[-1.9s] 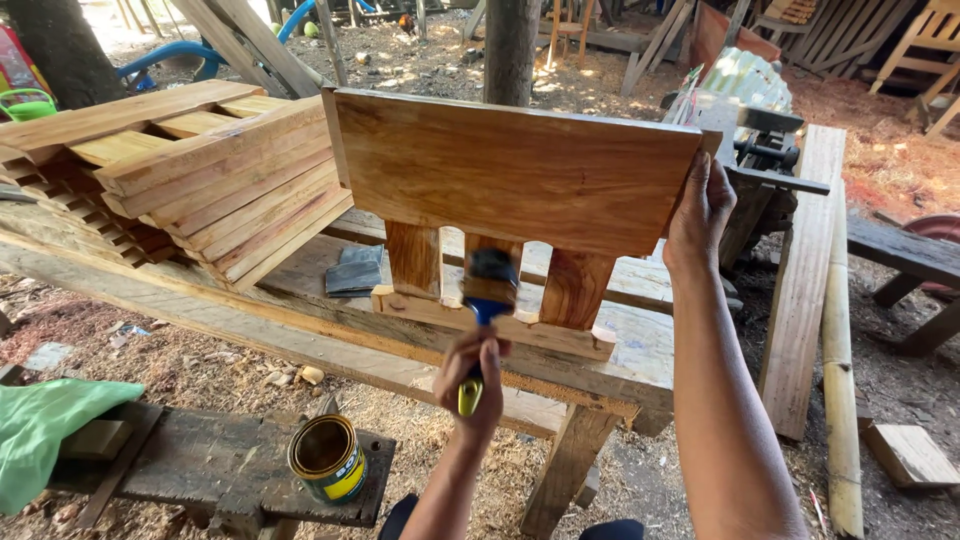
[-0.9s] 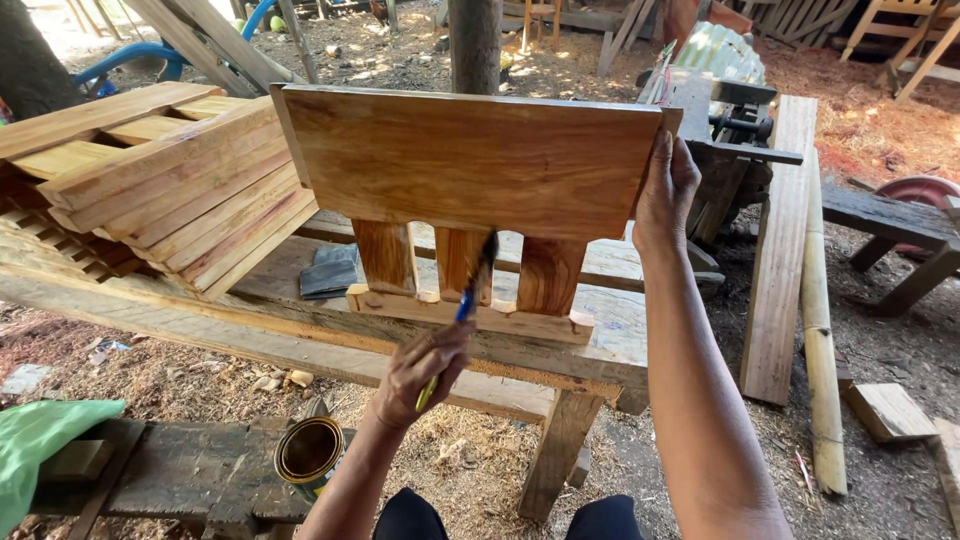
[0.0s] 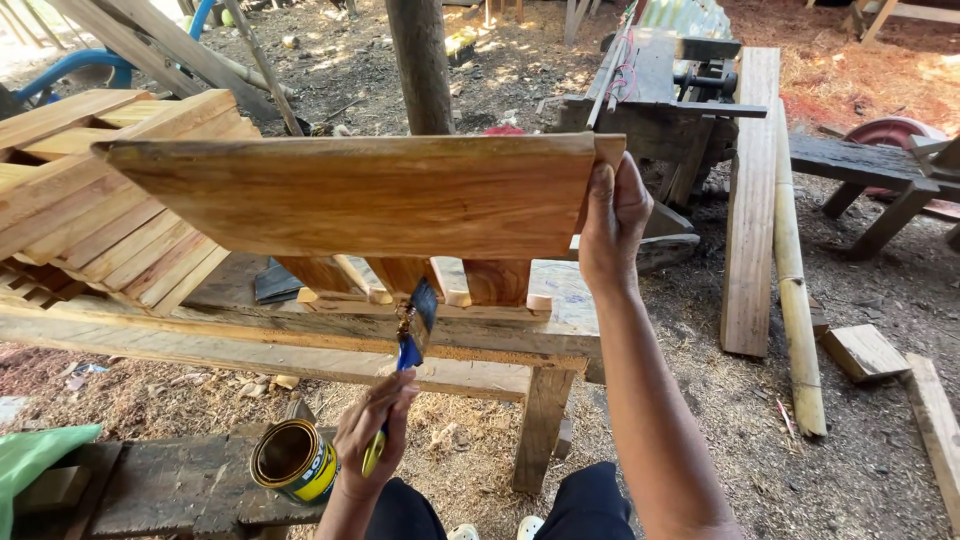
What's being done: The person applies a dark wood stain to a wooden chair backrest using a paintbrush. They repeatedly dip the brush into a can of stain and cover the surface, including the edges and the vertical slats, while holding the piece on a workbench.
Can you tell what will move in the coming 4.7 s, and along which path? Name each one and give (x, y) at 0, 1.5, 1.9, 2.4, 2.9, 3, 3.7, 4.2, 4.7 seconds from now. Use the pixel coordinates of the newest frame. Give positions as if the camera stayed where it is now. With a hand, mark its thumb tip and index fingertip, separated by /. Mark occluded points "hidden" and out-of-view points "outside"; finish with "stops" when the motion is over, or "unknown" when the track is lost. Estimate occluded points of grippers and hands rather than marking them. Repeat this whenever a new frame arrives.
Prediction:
wooden chair backrest with three slats: (390, 218) (186, 249) (203, 239) (196, 241) (219, 240) (235, 236) (378, 214) (406, 204) (408, 210)
paintbrush with blue and yellow handle: (405, 363) (397, 377) (390, 360) (384, 360) (387, 366) (397, 382) (421, 339) (418, 340) (429, 343)
left hand: (403, 393)/(405, 388) (456, 403)/(415, 401) (464, 394)/(423, 400) (449, 395)/(409, 398) (438, 401)/(409, 408) (435, 404)/(410, 412) (431, 383)/(427, 377) (431, 390)/(421, 385) (435, 385)/(430, 379)
right hand: (603, 164)/(581, 158) (279, 137)/(317, 146) (286, 138)/(327, 147) (290, 136)/(335, 148) (336, 117)/(358, 127) (363, 103)/(376, 117) (597, 119)/(579, 110) (639, 148)/(626, 159) (637, 157)/(627, 156)

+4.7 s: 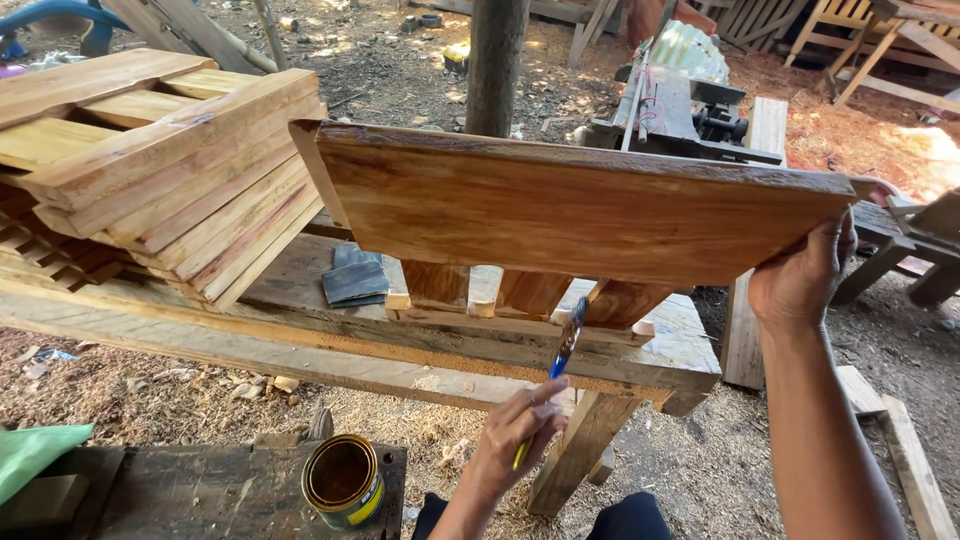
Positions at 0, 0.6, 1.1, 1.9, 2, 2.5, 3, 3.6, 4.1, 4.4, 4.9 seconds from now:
wooden chair backrest with three slats: (543, 229) (552, 217) (562, 222) (578, 230) (580, 227) (579, 224) (569, 219) (564, 214) (567, 215) stops
paintbrush with blue and yellow handle: (557, 369) (558, 369) (573, 386) (599, 323) (591, 330) (598, 309) (547, 403) (592, 384) (471, 360) (526, 373) (485, 320)
left hand: (565, 414)/(558, 406) (541, 408)/(552, 392) (569, 410)/(572, 394) (608, 329)/(602, 326) (608, 330)/(599, 324) (620, 307)/(606, 306) (541, 414)/(545, 412) (575, 386)/(582, 387) (471, 364)/(483, 366) (519, 375)/(528, 377) (491, 284)/(495, 293)
right hand: (835, 211)/(809, 206) (822, 181)/(795, 178) (820, 178)/(787, 168) (812, 184)/(777, 174) (813, 182)/(777, 172) (806, 178)/(770, 174) (800, 167)/(766, 162) (806, 163)/(773, 161) (815, 168)/(779, 162) stops

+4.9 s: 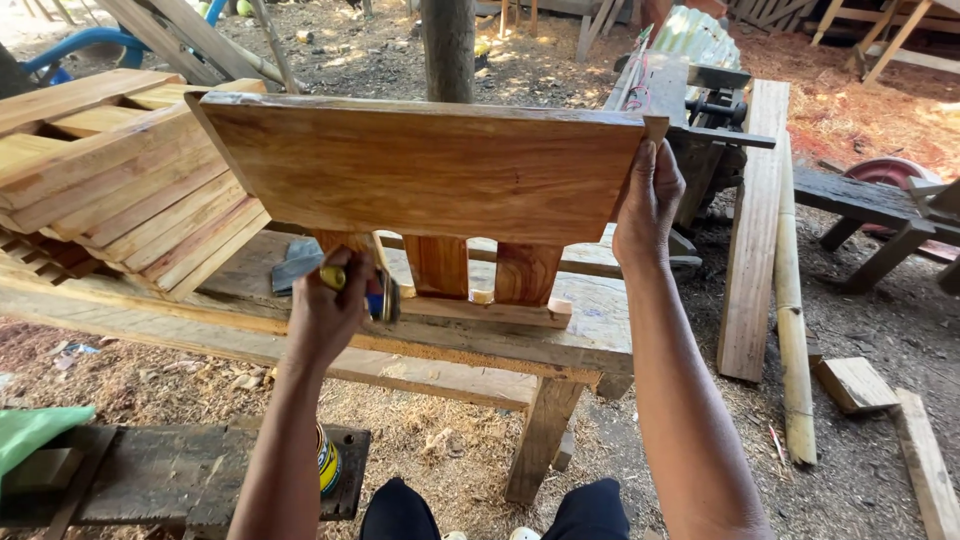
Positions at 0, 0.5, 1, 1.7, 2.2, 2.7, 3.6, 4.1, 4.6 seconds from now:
wooden chair backrest with three slats: (432, 199) (432, 197) (438, 194) (438, 191) (440, 190) (441, 193) (444, 188) stops
paintbrush with blue and yellow handle: (365, 291) (372, 274) (403, 333) (399, 310) (414, 356) (422, 333) (325, 303) (339, 291) (331, 334)
left hand: (368, 258)/(377, 268) (359, 249)/(371, 258) (395, 332)/(410, 336) (387, 322)/(399, 323) (401, 352)/(414, 355) (421, 346)/(429, 341) (322, 334)/(329, 324) (331, 305)/(340, 295) (322, 337)/(333, 338)

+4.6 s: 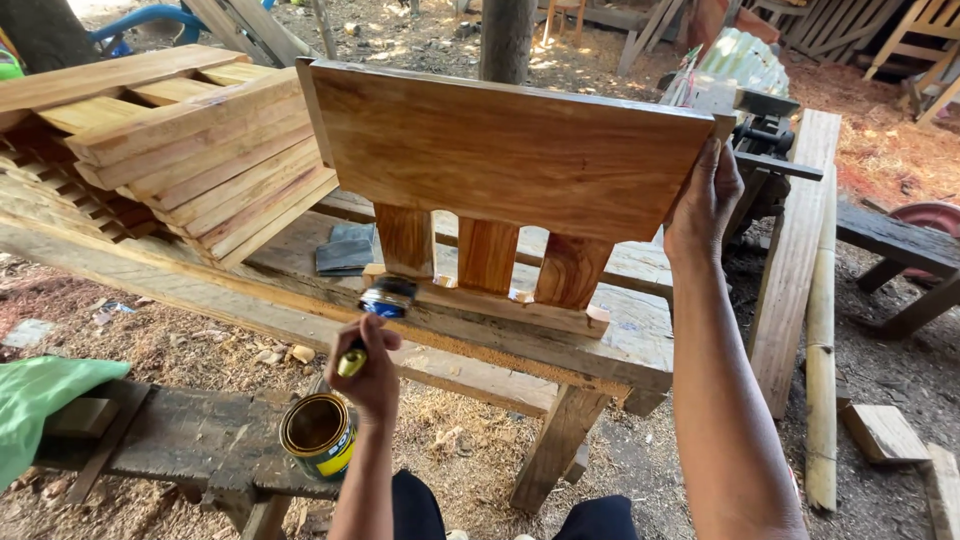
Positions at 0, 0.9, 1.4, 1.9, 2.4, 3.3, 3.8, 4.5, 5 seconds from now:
paintbrush with blue and yellow handle: (377, 316) (347, 270) (347, 301) (339, 300) (377, 296) (380, 299) (392, 315) (411, 306) (442, 331)
left hand: (368, 318)/(378, 320) (333, 258)/(349, 269) (314, 301)/(336, 307) (306, 288)/(331, 298) (353, 305)/(372, 308) (389, 283)/(394, 298) (403, 319)/(406, 321) (412, 290)/(419, 296) (432, 326)/(442, 337)

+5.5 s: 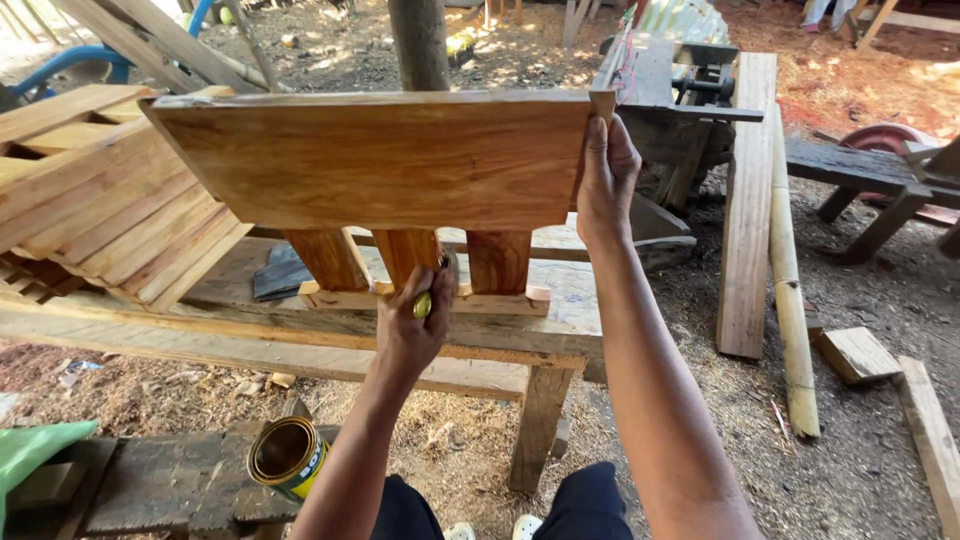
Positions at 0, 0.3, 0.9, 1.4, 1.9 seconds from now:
paintbrush with blue and yellow handle: (435, 285) (436, 291) (457, 341) (527, 285) (360, 427)
left hand: (447, 275)/(450, 283) (446, 277)/(449, 291) (442, 327)/(457, 335) (547, 276)/(546, 280) (342, 423)/(352, 428)
right hand: (597, 120)/(577, 122) (597, 120)/(576, 118) (591, 120)/(571, 129) (594, 123)/(573, 125) (593, 118)/(582, 143)

